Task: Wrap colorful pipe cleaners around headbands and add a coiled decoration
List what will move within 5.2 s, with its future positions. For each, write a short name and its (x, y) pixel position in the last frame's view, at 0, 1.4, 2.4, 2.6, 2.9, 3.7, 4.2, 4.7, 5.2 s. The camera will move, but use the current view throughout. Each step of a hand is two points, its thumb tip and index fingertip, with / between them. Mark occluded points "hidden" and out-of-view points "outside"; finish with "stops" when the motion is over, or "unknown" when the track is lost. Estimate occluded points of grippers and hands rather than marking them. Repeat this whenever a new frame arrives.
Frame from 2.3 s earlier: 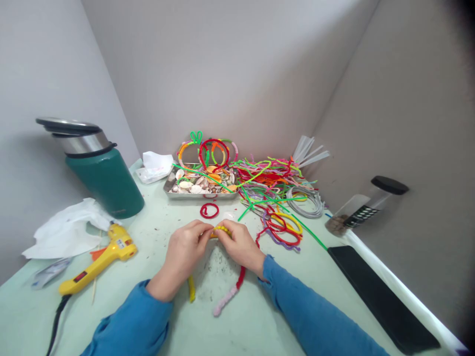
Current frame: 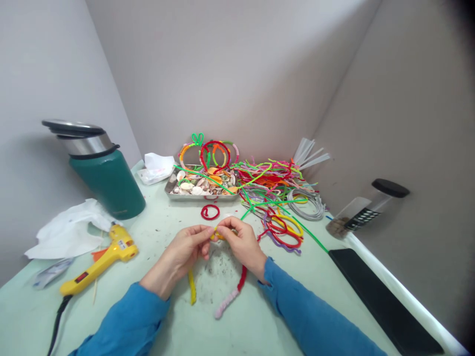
yellow pipe cleaner coil: (216, 234) (215, 235) (218, 233) (218, 233) (222, 233) (214, 231) (215, 228) (218, 234) (220, 245)

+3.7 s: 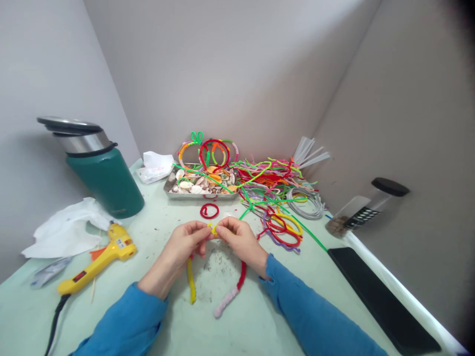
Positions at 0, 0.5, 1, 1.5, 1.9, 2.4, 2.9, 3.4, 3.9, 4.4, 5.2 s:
yellow pipe cleaner coil: (213, 229) (214, 226) (217, 233) (219, 244) (215, 233) (214, 227) (215, 230) (214, 230) (214, 230) (214, 234) (203, 235)
left hand: (215, 228)/(211, 234) (217, 228)/(216, 232) (217, 228)/(213, 232) (219, 231)/(212, 227) (223, 235)/(214, 232) (219, 228)/(214, 232) (218, 229)/(213, 234) (215, 227)/(214, 230) (215, 227)/(213, 230) (215, 229)/(214, 233) (212, 225)/(212, 227)

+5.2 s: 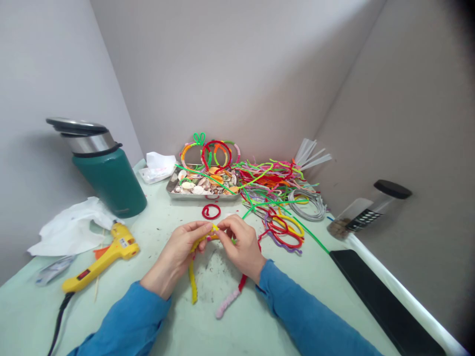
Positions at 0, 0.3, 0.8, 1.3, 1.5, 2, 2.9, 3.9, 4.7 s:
yellow pipe cleaner coil: (206, 235) (205, 237) (205, 238) (217, 241) (220, 245) (214, 229) (217, 234) (211, 234) (214, 237)
left hand: (215, 225)/(214, 227) (214, 226)/(213, 228) (216, 226)/(215, 231) (221, 236)/(217, 241) (225, 240)/(221, 246) (218, 226)/(216, 229) (221, 231)/(217, 233) (217, 224)/(218, 228) (214, 223)/(212, 222)
right hand: (220, 233)/(218, 231) (221, 230)/(218, 232) (221, 231)/(216, 234) (217, 236)/(221, 236) (220, 241)/(223, 237) (221, 225)/(223, 228) (219, 232)/(220, 238) (221, 229)/(223, 232) (218, 239)/(218, 241)

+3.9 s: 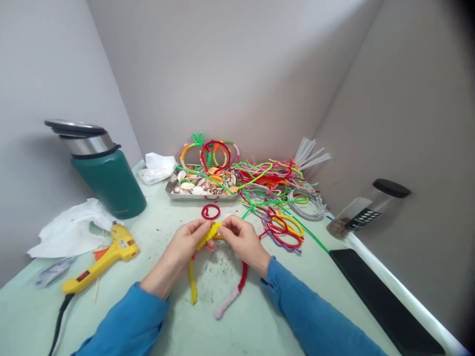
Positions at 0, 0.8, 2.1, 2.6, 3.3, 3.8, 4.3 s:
yellow pipe cleaner coil: (210, 234) (213, 237) (215, 237) (215, 236) (218, 240) (217, 241) (214, 231)
left hand: (216, 224)/(217, 228) (213, 224)/(211, 223) (206, 237)/(208, 240) (206, 236)/(206, 239) (205, 234)/(206, 240) (208, 234)/(206, 240) (207, 225)/(205, 235)
right hand: (220, 229)/(222, 233) (217, 240)/(218, 242) (226, 233)/(225, 236) (227, 235)/(226, 236) (231, 225)/(231, 235) (228, 241)/(228, 241) (224, 234)/(226, 237)

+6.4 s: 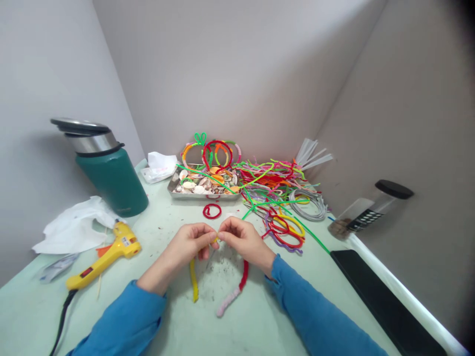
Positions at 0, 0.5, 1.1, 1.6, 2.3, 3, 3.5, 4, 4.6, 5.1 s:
yellow pipe cleaner coil: (217, 241) (218, 248) (206, 241) (207, 240) (183, 227) (97, 259) (203, 239) (195, 223) (191, 229) (176, 231)
yellow hot glue gun: (117, 249) (117, 249) (117, 249) (117, 249) (117, 249) (127, 233) (232, 234) (247, 232) (240, 238) (233, 247)
left hand: (222, 233)/(217, 243) (225, 247)/(219, 256) (218, 228)/(217, 235) (216, 224)/(219, 238) (178, 231)/(179, 238) (105, 266)/(105, 250) (207, 253)/(214, 247) (201, 228)/(199, 231) (193, 228)/(196, 222) (192, 221)/(194, 223)
right hand: (217, 234)/(220, 235) (221, 251)/(223, 245) (221, 234)/(219, 234) (224, 232)/(221, 234) (229, 229)/(223, 228) (190, 281)/(183, 280) unknown

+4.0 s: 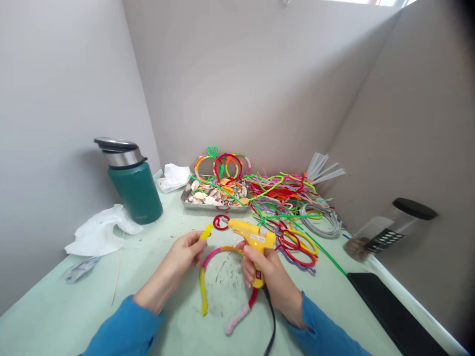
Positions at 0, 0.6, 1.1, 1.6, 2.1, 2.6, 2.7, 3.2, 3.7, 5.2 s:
yellow pipe cleaner coil: (206, 233) (203, 239) (189, 240) (201, 235) hidden hidden hidden (199, 237) (192, 237) (195, 241)
yellow hot glue gun: (257, 245) (250, 252) (243, 260) (243, 260) (244, 259) (253, 250) (250, 252) (255, 247) (255, 247) (226, 240)
left hand: (213, 239)/(211, 242) (204, 238)/(207, 233) (205, 231)/(206, 234) (201, 229)/(201, 235) (201, 235)/(203, 240) (208, 234)/(207, 241) (211, 237)/(212, 235) (200, 229)/(199, 223) (170, 220)/(166, 237) (191, 241)/(190, 241)
right hand: (247, 246)/(239, 249) (238, 258)/(232, 260) (229, 275)/(229, 273) (229, 275)/(228, 272) (231, 273)/(229, 272) (241, 257)/(234, 263) (238, 261)/(233, 266) (247, 252)/(234, 260) (246, 251)/(235, 256) (211, 244)/(216, 268)

